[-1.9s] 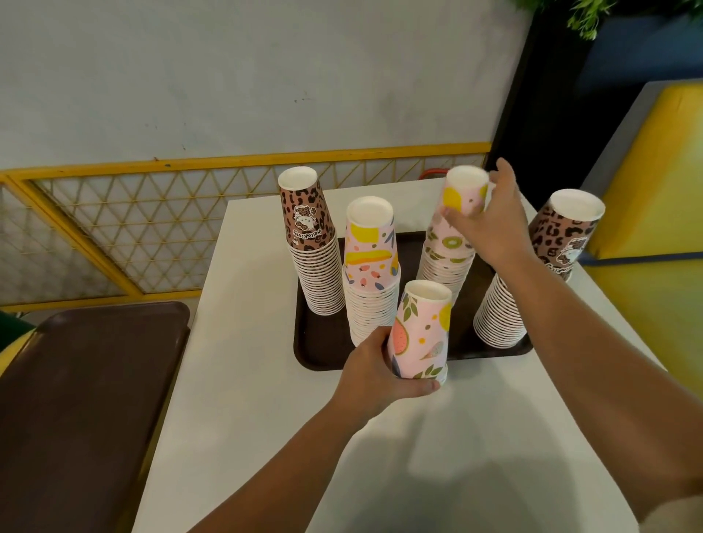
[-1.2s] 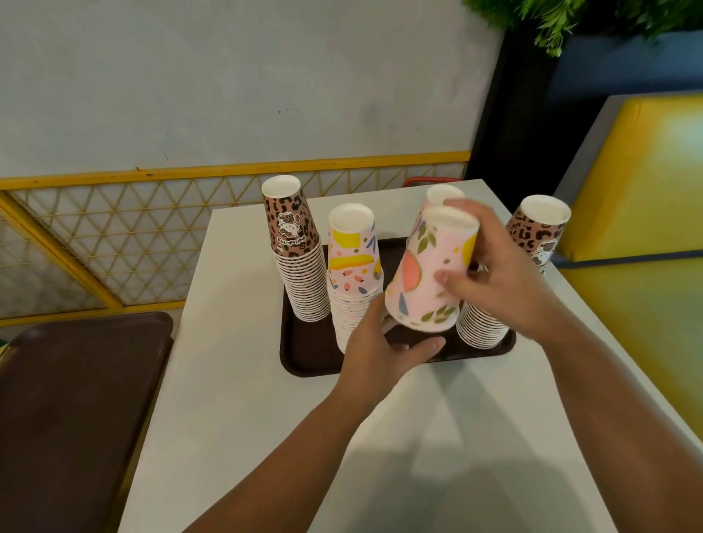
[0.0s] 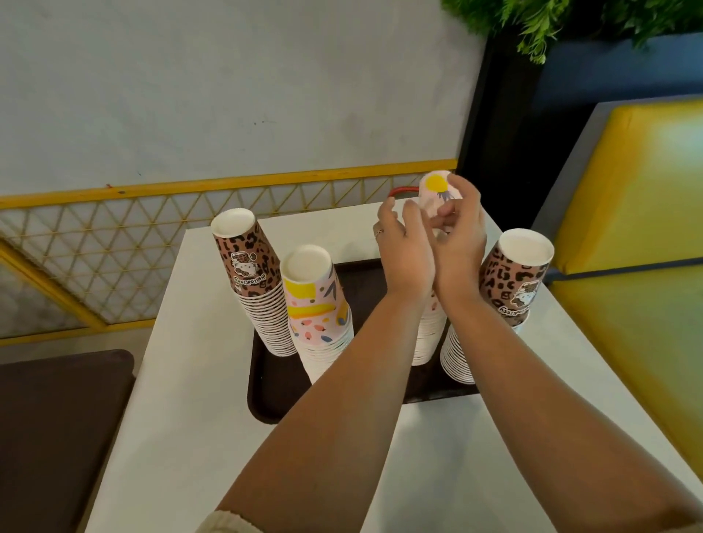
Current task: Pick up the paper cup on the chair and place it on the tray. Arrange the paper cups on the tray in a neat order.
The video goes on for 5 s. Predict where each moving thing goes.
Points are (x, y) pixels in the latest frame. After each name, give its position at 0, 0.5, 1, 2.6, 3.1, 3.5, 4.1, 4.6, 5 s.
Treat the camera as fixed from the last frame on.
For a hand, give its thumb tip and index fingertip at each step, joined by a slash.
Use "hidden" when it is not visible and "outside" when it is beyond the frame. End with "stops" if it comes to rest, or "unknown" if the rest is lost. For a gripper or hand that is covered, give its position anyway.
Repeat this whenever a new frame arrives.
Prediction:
pink fruit-print paper cup: (438, 203) (439, 181) (426, 161) (414, 242) (414, 256) stops
stack of pink banana-print cups: (319, 316) (319, 316) (319, 316) (319, 316) (319, 316) (319, 316) (328, 308) (327, 299) (326, 299)
stack of leopard-print cups: (500, 306) (500, 306) (500, 306) (500, 306) (500, 306) (500, 306) (478, 278) (424, 222) (423, 224)
left hand: (406, 204)/(402, 198) (457, 176)/(425, 202) (451, 175)/(435, 185) (447, 260)/(392, 228) (399, 293)/(346, 245) (357, 324)/(279, 282) (358, 313)/(304, 280) stops
right hand: (420, 209)/(447, 176) (441, 203)/(467, 167) (427, 221)/(448, 170) unknown

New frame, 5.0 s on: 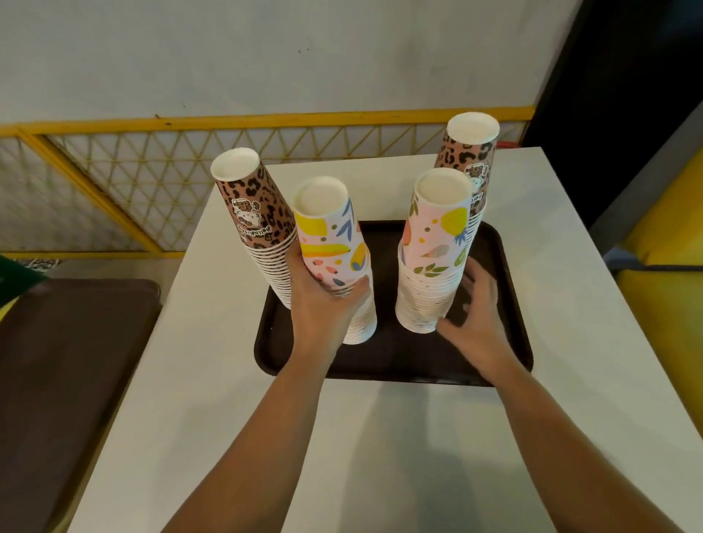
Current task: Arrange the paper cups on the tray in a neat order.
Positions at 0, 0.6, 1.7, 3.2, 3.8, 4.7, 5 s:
pink fruit-print paper cup: (437, 223) (497, 222) (522, 219) stops
stack of pink fruit-and-leaf cups: (431, 266) (483, 265) (499, 267) stops
stack of pink banana-print cups: (335, 262) (358, 263) (428, 255) (429, 248) stops
stack of leopard-print cups: (464, 187) (464, 187) (464, 187) (333, 219) (348, 216) (348, 174) (350, 179)
stack of leopard-print cups: (264, 229) (264, 229) (264, 229) (264, 229) (269, 228) (285, 176) (285, 180)
left hand: (368, 277)/(316, 234) (388, 284)/(343, 233) (413, 227)/(388, 187) (380, 262)/(333, 218) (309, 283)/(251, 246) (315, 232)/(279, 201) (306, 241)/(273, 221)
right hand: (422, 316)/(457, 259) (440, 295)/(505, 257) (405, 314)/(468, 280) (391, 304)/(449, 282) (343, 296)/(385, 265) (340, 237)/(380, 210) (341, 260)/(381, 234)

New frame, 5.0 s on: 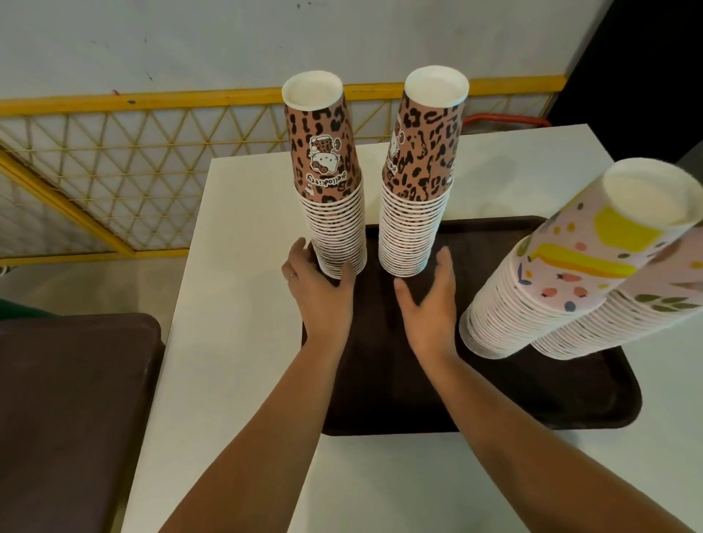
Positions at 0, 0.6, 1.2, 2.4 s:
pink fruit-print paper cup: (672, 275) (672, 275) outside (624, 120)
stack of pink fruit-and-leaf cups: (626, 304) (626, 304) (647, 289) (584, 173)
stack of pink banana-print cups: (560, 269) (560, 269) (549, 275) (511, 160)
left hand: (352, 259)/(304, 234) (466, 329)/(423, 283) (564, 335)/(491, 259) (526, 221)/(469, 181)
right hand: (397, 280)/(443, 245) (517, 392)/(518, 367) (570, 340)/(646, 288) (537, 238)/(586, 200)

